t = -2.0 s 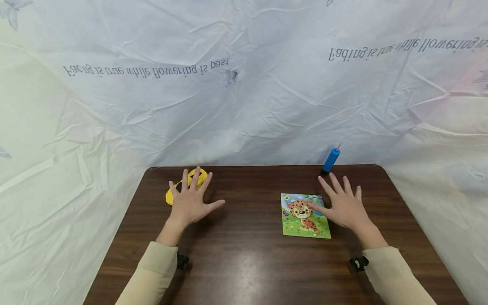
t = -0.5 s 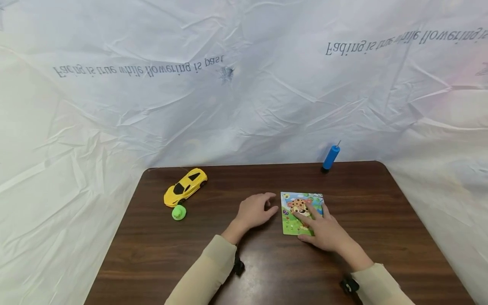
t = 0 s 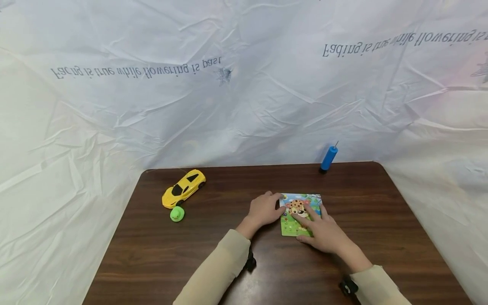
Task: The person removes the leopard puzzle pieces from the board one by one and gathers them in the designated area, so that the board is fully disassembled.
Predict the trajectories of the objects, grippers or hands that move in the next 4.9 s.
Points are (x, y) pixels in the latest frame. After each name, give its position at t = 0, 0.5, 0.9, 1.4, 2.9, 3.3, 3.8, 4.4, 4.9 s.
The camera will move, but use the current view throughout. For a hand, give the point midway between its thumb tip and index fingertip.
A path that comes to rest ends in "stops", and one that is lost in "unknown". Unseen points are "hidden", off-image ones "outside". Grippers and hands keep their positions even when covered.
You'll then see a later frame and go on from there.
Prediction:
puzzle corner piece with sun and leopard ear: (287, 200) (287, 200) (287, 199) (287, 200) (251, 194) (231, 197) (228, 200) stops
left hand: (287, 203) (289, 203) (289, 203) (288, 203) (247, 193) (227, 196) (223, 198) (236, 196) (266, 199)

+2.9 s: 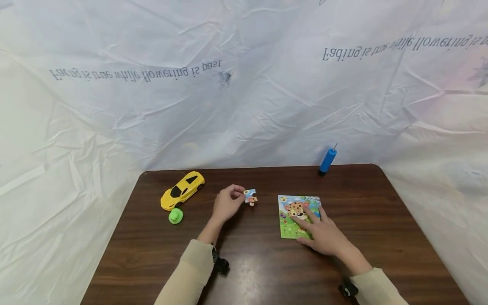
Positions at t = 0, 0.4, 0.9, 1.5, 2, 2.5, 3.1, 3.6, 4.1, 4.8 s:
puzzle corner piece with sun and leopard ear: (250, 196) (230, 199) (227, 202) stops
left hand: (246, 195) (226, 198) (222, 200) (235, 197) (265, 200) (290, 207) (294, 208) stops

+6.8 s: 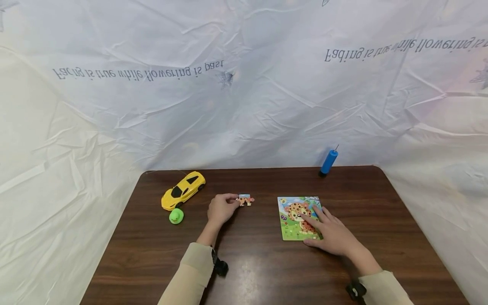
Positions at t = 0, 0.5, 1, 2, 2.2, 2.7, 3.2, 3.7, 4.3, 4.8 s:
puzzle corner piece with blue-green foliage: (313, 202) (313, 202) (313, 202) (313, 202) (313, 202) (313, 202) (314, 203) (313, 202) (288, 194) (265, 193)
left hand: (240, 200) (243, 198) (268, 200) (306, 210) (309, 211) (311, 211) (312, 209) (312, 206) (288, 198) (264, 197)

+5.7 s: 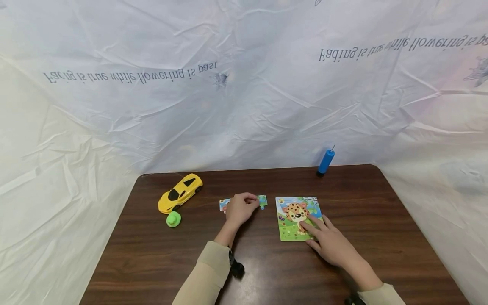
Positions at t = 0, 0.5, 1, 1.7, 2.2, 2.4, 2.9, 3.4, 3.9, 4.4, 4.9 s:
puzzle edge piece with flowers and leopard cheek: (285, 218) (285, 218) (285, 218) (287, 217) (288, 217) (288, 216) (272, 216) (241, 218) (227, 220) stops
left hand: (261, 202) (280, 215) (285, 218) (286, 218) (286, 215) (286, 213) (268, 213) (236, 215) (222, 218) (222, 216) (237, 212)
right hand: (306, 235) (295, 240) stops

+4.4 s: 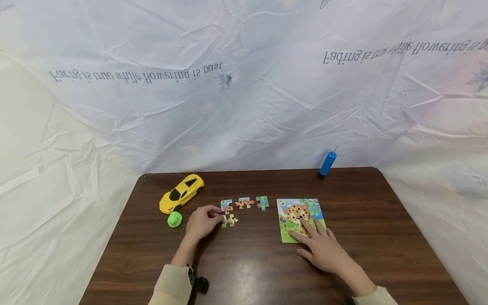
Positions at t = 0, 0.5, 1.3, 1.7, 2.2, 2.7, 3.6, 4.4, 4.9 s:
puzzle piece with leopard face: (300, 217) (300, 217) (300, 217) (300, 217) (300, 217) (302, 216) (296, 215) (255, 213) (246, 217)
left hand: (223, 217) (239, 213) (287, 218) (297, 221) (299, 221) (300, 219) (291, 215) (251, 214) (243, 218)

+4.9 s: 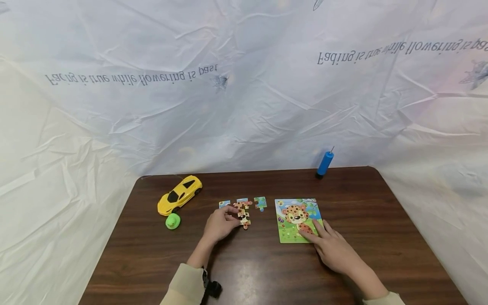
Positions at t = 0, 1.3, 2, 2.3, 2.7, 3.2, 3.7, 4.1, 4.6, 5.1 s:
puzzle edge piece with grass and leopard spots: (313, 217) (313, 217) (313, 217) (313, 217) (313, 217) (313, 217) (312, 219) (311, 218) (305, 217) (274, 213)
left hand: (241, 219) (277, 219) (309, 224) (311, 224) (311, 225) (310, 224) (307, 221) (308, 220) (301, 217) (271, 214)
right hand: (310, 240) (309, 249) stops

